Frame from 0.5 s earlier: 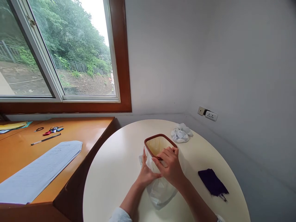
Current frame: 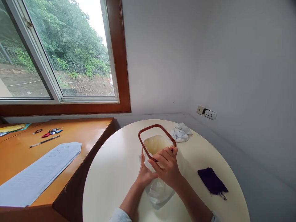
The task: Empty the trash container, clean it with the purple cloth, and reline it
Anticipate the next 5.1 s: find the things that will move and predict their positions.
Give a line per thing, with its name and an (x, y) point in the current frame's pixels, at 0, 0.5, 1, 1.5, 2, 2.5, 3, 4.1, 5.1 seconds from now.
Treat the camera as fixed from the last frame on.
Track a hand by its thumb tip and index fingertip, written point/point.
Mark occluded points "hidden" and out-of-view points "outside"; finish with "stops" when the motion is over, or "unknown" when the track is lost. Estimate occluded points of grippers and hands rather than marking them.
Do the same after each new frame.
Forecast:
small yellow trash container: (160, 160) (162, 159) (167, 154) (172, 151) stops
brown container rim ring: (157, 142) (200, 144) (192, 140) (161, 151) (152, 150) (121, 145) (115, 148) (118, 150) (120, 152)
translucent white plastic liner: (164, 178) (167, 174) (180, 168) (180, 157) stops
right hand: (152, 157)/(154, 162) (189, 153)/(191, 155) (187, 158)/(187, 155) (167, 169)/(163, 168) (164, 171)/(159, 166) (167, 170)/(161, 167) (167, 169)/(163, 170) (168, 173)/(171, 179) (163, 170)/(171, 178)

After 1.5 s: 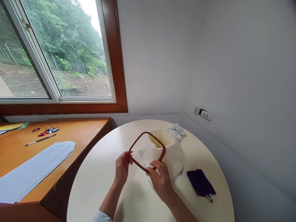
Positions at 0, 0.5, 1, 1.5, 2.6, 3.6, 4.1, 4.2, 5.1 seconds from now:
brown container rim ring: (148, 152) (138, 151) (111, 145) (106, 147) (109, 150) (110, 152) (110, 152) (109, 152) (138, 139)
translucent white plastic liner: (167, 160) (167, 160) (167, 160) (167, 160) (167, 160) (167, 160) (167, 160) (167, 160) (158, 164)
left hand: (126, 152)/(133, 152) (122, 151)/(126, 154) (105, 152)/(108, 154) (105, 154)/(99, 153) (108, 153)/(97, 154) (107, 153)/(97, 154) (108, 153)/(101, 152) (108, 153)/(104, 151) (144, 162)/(145, 157)
right hand: (151, 170)/(146, 169) (148, 172)/(143, 167) (151, 171)/(145, 168) (152, 170)/(148, 170) (153, 174)/(155, 180) (149, 171)/(155, 179) (149, 171)/(156, 179) (150, 170)/(157, 179) (177, 155)/(181, 150)

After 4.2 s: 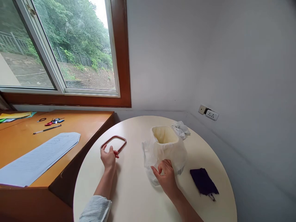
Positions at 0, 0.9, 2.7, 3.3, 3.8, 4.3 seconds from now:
brown container rim ring: (113, 145) (142, 136) stops
translucent white plastic liner: (165, 154) (163, 160) (155, 156) (159, 151) (163, 143) (164, 134)
left hand: (113, 146)/(108, 144) (147, 158)/(148, 152) (146, 137)/(146, 141) (146, 129)/(146, 128) (142, 122)/(143, 114) (142, 116)/(143, 108)
right hand: (154, 166)/(161, 174) (180, 153)/(185, 148) unknown

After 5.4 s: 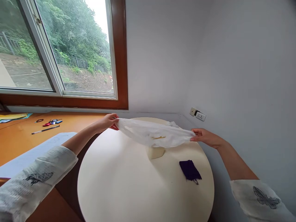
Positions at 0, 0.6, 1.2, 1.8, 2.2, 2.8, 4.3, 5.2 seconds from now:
translucent white plastic liner: (155, 133) (155, 127) (137, 126) (123, 126) (123, 136) (128, 151) (106, 135) (107, 153)
left hand: (122, 120)/(119, 121) (118, 116)/(118, 117) (139, 122)/(139, 116) unknown
right hand: (191, 139)/(192, 138) (192, 125)/(192, 122) (150, 110)/(144, 106) (147, 139)/(146, 138) (161, 129)/(161, 130) (149, 139)/(143, 139) (171, 153)/(169, 150) (168, 155)/(166, 152)

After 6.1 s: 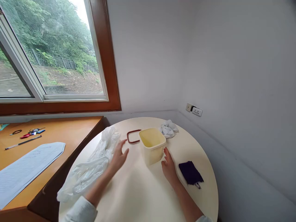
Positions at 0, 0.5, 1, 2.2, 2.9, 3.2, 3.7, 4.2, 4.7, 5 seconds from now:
small yellow trash container: (152, 146) (149, 146) (149, 146) (143, 143) stops
knotted white plastic bag: (169, 129) (169, 129) (169, 129) (167, 127) (166, 129) (165, 131) (163, 139) (163, 154) (153, 171) (152, 172)
left hand: (127, 147)/(126, 138) (137, 160)/(139, 148) (140, 159)/(139, 149) (139, 156)/(131, 151) (140, 156)/(130, 144) (140, 156)/(130, 144) (138, 154)/(128, 146) (136, 157)/(127, 149) (150, 177)/(151, 166) (146, 170)/(147, 170)
right hand: (164, 162)/(165, 147) (164, 159)/(162, 149) (162, 145)/(162, 139) (161, 133)/(165, 127) (162, 133)/(166, 134) (163, 136)/(165, 136) (162, 147)/(164, 148) (165, 162)/(171, 152) (156, 178)/(156, 166) (153, 174)/(154, 167)

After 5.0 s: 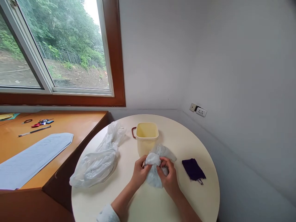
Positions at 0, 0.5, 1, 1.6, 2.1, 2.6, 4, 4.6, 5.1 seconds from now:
left hand: (153, 162)/(153, 162) (153, 160)/(150, 161) (156, 163)/(154, 163) (154, 164)/(154, 166) (153, 158)/(149, 162) (153, 158)/(150, 162) (151, 156)/(147, 162) (150, 156)/(147, 160) (151, 158)/(150, 157)
right hand: (159, 166)/(160, 160) (159, 169)/(158, 169) (159, 166)/(160, 160) (159, 164)/(158, 166) (155, 169)/(159, 169) (157, 167)/(157, 166) (161, 170)/(157, 164) (162, 170)/(163, 162) (173, 160)/(173, 162)

